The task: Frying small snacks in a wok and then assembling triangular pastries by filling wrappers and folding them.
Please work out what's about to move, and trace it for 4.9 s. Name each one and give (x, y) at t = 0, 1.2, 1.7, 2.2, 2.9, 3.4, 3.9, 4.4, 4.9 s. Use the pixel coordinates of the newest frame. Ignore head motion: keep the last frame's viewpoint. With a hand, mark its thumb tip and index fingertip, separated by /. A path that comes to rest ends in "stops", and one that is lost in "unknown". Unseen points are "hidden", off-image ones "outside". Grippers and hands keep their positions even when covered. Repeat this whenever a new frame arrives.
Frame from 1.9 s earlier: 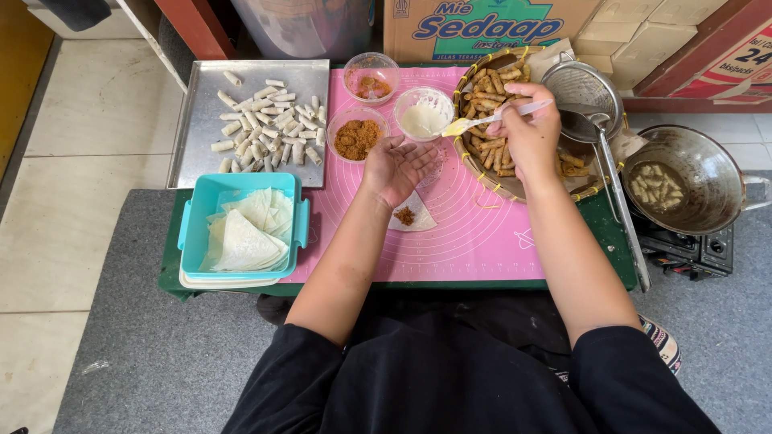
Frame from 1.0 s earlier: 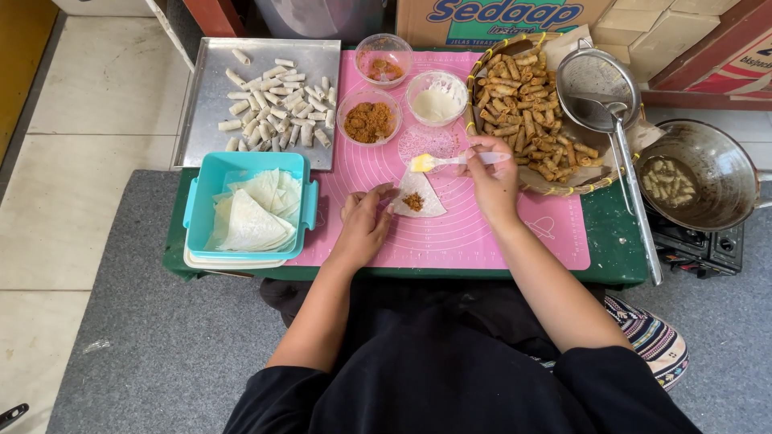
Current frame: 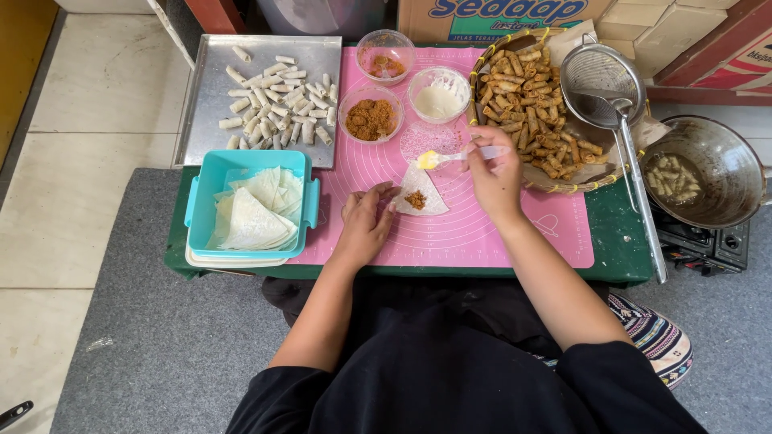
pastry brush with yellow head and clear handle: (461, 156) (465, 104) (472, 108) stops
left hand: (391, 208)/(392, 185) (393, 205)/(394, 186) (392, 213)/(380, 216) (396, 207)/(386, 208) (399, 208)/(390, 207) (403, 211)/(394, 208) (409, 213)/(400, 208) (407, 214)/(407, 209) (399, 219)/(403, 215)
right hand: (471, 148)/(471, 130) (475, 99)/(481, 86) (446, 208)/(458, 205) (441, 210)/(448, 207) (429, 217)/(443, 193) (417, 209)/(419, 195) (417, 211)/(411, 199) (420, 210)/(415, 198) (427, 216)/(417, 209)

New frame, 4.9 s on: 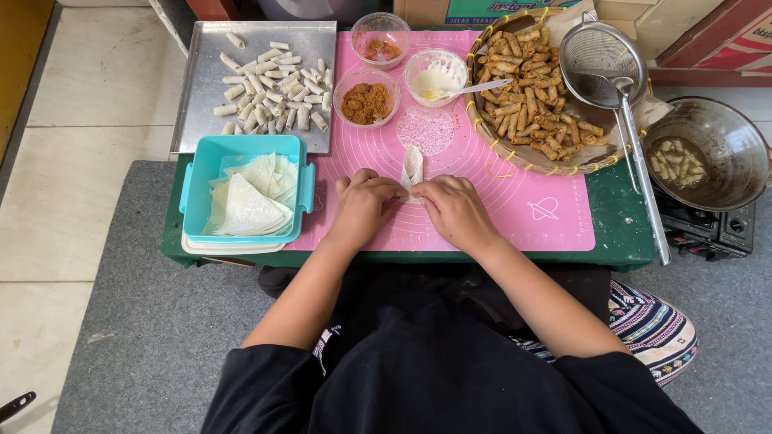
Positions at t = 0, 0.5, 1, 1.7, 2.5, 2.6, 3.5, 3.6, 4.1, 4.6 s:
right hand: (424, 200)/(414, 193) (426, 205)/(418, 188) (419, 200)/(417, 187) (420, 199)/(420, 180) (420, 197)/(413, 187) (421, 196)/(414, 186) (422, 191)/(428, 170) (421, 190)/(427, 170) (424, 192)/(418, 175) (423, 183)/(423, 160)

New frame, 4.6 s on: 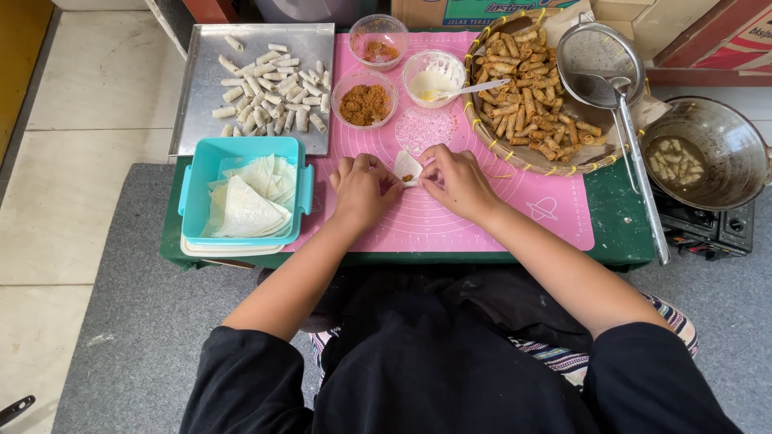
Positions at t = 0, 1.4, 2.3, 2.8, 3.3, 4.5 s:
right hand: (423, 184)/(423, 160) (424, 176)/(424, 144) (422, 175)/(416, 150) (416, 172)/(408, 153) stops

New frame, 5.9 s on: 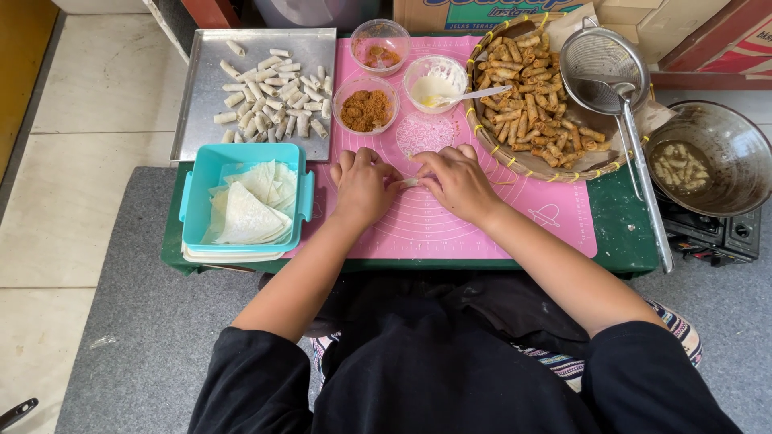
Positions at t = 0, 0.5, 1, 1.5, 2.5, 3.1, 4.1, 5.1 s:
triangular white pastry wrapper: (409, 182) (411, 179) (413, 182) (410, 186) (312, 46) (311, 60) stops
left hand: (399, 186)/(395, 182) (398, 183)/(393, 182) (404, 193)/(398, 188) (403, 192)/(397, 178) (196, 160)/(193, 153) (203, 187)/(194, 176) (178, 189)/(180, 172) (183, 189)/(181, 176)
right hand: (420, 182)/(414, 161) (416, 182)/(412, 166) (416, 184)/(409, 165) (418, 193)/(408, 162) (300, 51)/(297, 35) (250, 185)/(242, 178) (249, 188)/(245, 187) (249, 205)/(245, 202)

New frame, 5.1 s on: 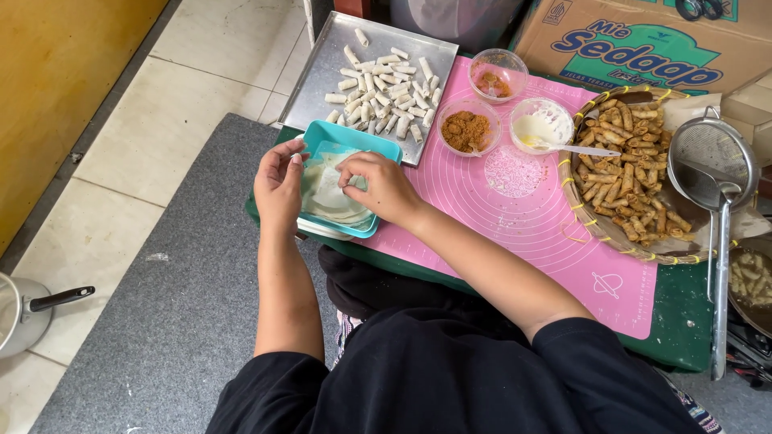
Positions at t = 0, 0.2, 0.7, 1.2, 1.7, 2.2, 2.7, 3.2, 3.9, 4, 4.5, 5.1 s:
triangular white pastry wrapper: (334, 188) (339, 188) (468, 200) (487, 207) stops
small clear plastic spoon: hidden hidden hidden (481, 148) (490, 123) (494, 132) (489, 143) (494, 146) (496, 143) (496, 143) (495, 146) (512, 147)
left hand: (296, 156)/(298, 145) (302, 156)/(307, 141) (453, 197)/(450, 195) (452, 151)/(438, 143) (461, 142)/(450, 141) (447, 151)/(441, 148) (444, 151)/(438, 148) (458, 148)/(452, 144) (454, 140)/(446, 140) (456, 140)/(447, 140) (457, 143)/(448, 141) (451, 135)/(443, 135)
right hand: (345, 187)/(345, 184) (351, 175)/(352, 159) (484, 196)/(495, 169) (483, 160)/(484, 142) (502, 130)/(498, 125) (505, 135)/(508, 131) (497, 141)/(497, 136) (505, 149)/(508, 148) (507, 143)/(510, 142) (508, 141)/(511, 140) (500, 148)/(503, 143) (523, 148)/(531, 151)

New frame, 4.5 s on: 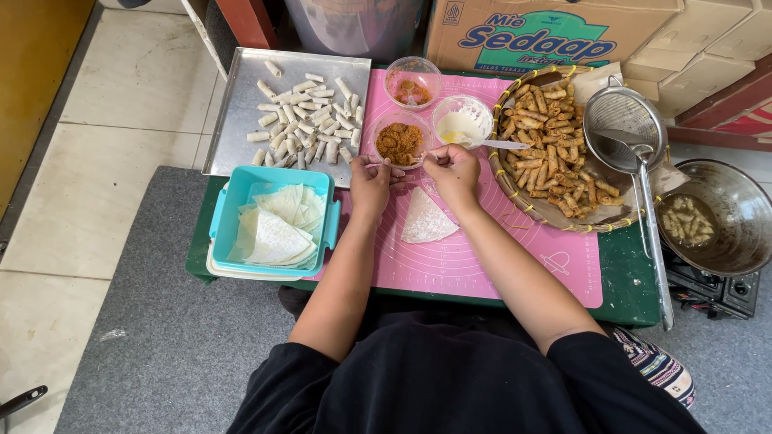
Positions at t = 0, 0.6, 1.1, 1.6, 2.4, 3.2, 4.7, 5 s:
small clear plastic spoon: (421, 158) (437, 156) (452, 209) (445, 214) (442, 222) (445, 223) (392, 200) (427, 166)
left hand: (386, 160)/(378, 159) (378, 155)/(371, 154) (421, 241)/(408, 228) (404, 237)/(404, 235) (403, 235)/(405, 234) (403, 234)/(406, 232) (406, 205)/(399, 200) (434, 172)/(431, 161)
right hand: (426, 159)/(428, 154) (448, 155)/(455, 156) (465, 208)/(466, 204) (459, 213)/(457, 205) (456, 223)/(454, 218) (459, 223)/(458, 221) (496, 140)/(506, 128) (490, 137)/(497, 119)

